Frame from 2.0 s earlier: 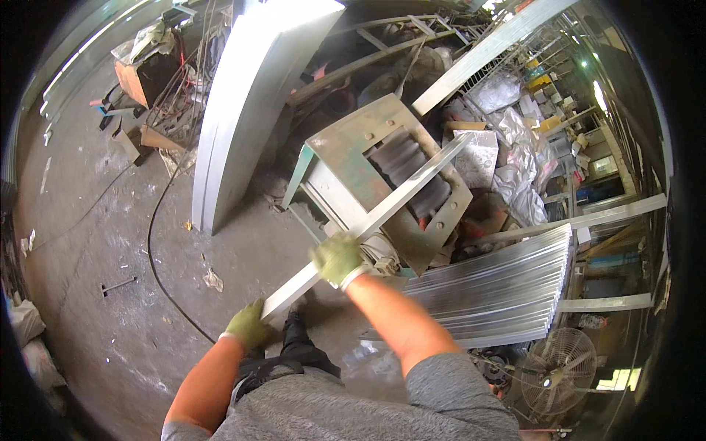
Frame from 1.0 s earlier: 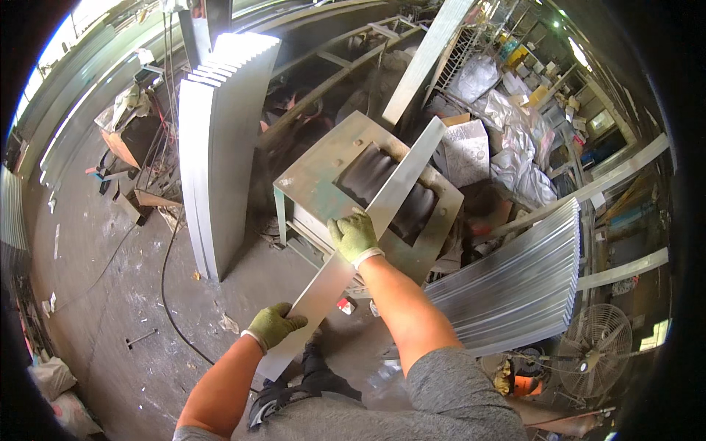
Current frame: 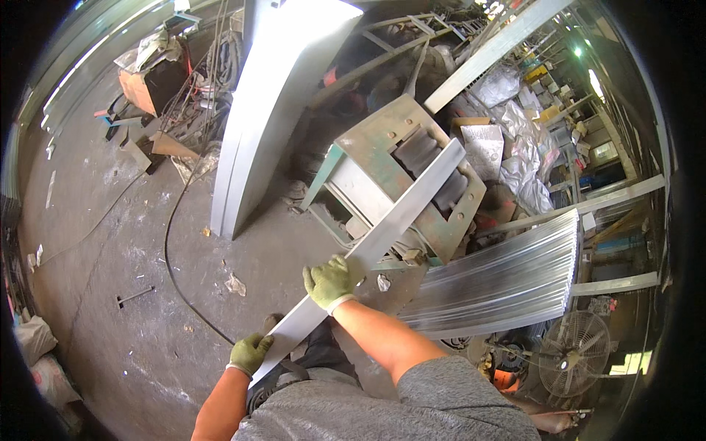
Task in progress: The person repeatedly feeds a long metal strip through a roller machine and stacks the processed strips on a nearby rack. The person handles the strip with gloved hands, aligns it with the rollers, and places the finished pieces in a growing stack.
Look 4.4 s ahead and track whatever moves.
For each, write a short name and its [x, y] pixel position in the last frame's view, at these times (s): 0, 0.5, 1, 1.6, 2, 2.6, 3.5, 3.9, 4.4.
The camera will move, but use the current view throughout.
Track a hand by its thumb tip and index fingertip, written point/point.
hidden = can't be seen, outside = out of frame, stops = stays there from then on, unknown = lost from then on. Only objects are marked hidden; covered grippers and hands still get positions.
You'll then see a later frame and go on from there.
long silver metal strip: [355, 265] [324, 290] [375, 237] [323, 292] [348, 261] [405, 244] [212, 157] [132, 105] [205, 43]
left hand: [271, 341]/[264, 344] [224, 377]/[221, 379] [305, 297]/[294, 304] [226, 378]/[222, 382] [217, 358]/[207, 359] [274, 316]/[264, 280] [254, 177]/[210, 122] [161, 52]/[136, 41] [219, 41]/[198, 22]
right hand: [305, 270]/[315, 278] [253, 330]/[261, 331] [346, 230]/[356, 239] [258, 329]/[264, 326] [384, 250]/[387, 241] [375, 256]/[369, 245] [351, 261]/[344, 258] [384, 305]/[382, 301] [364, 258]/[362, 258]

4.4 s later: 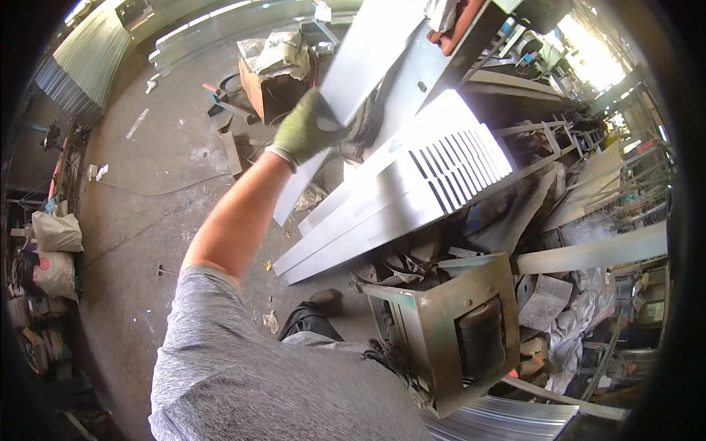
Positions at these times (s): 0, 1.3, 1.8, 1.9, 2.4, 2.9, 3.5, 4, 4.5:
long silver metal strip: [331, 116] [394, 167] [394, 156] [394, 156] [394, 156] hidden hidden hidden hidden
left hand: [346, 133]/[329, 91] [398, 180]/[391, 179] [363, 176]/[365, 172] [339, 171]/[341, 170] [301, 252]/[300, 256] [317, 287]/[310, 285] [301, 307]/[298, 299] [293, 320]/[289, 311] [310, 354]/[311, 334]
right hand: [388, 372]/[387, 368] [379, 382]/[381, 382] [375, 387]/[374, 387] [374, 386]/[373, 386] [373, 414]/[372, 419] outside outside outside outside

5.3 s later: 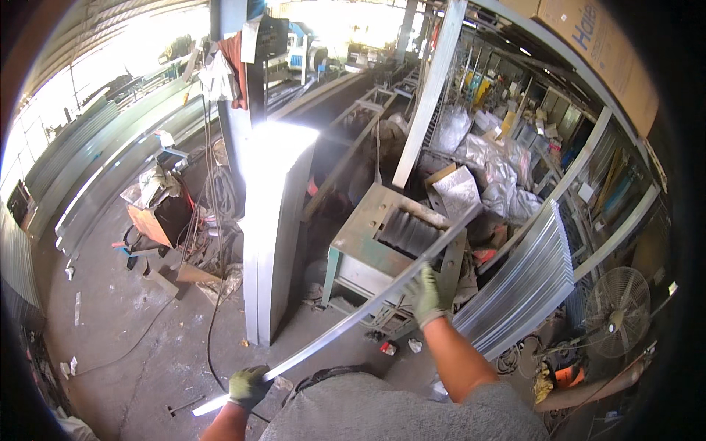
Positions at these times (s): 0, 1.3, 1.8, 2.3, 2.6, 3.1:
long silver metal strip: [359, 316] [376, 291] [364, 320] [339, 343] [355, 326] [368, 297]
left hand: [273, 380]/[269, 371] [313, 413]/[303, 411] outside/[284, 438] outside outside/[272, 440] [345, 351]/[336, 352]
right hand: [425, 267]/[412, 266] [382, 262]/[374, 274] [367, 295]/[366, 304] [330, 345]/[336, 348] [354, 309]/[356, 315] [390, 295]/[377, 312]

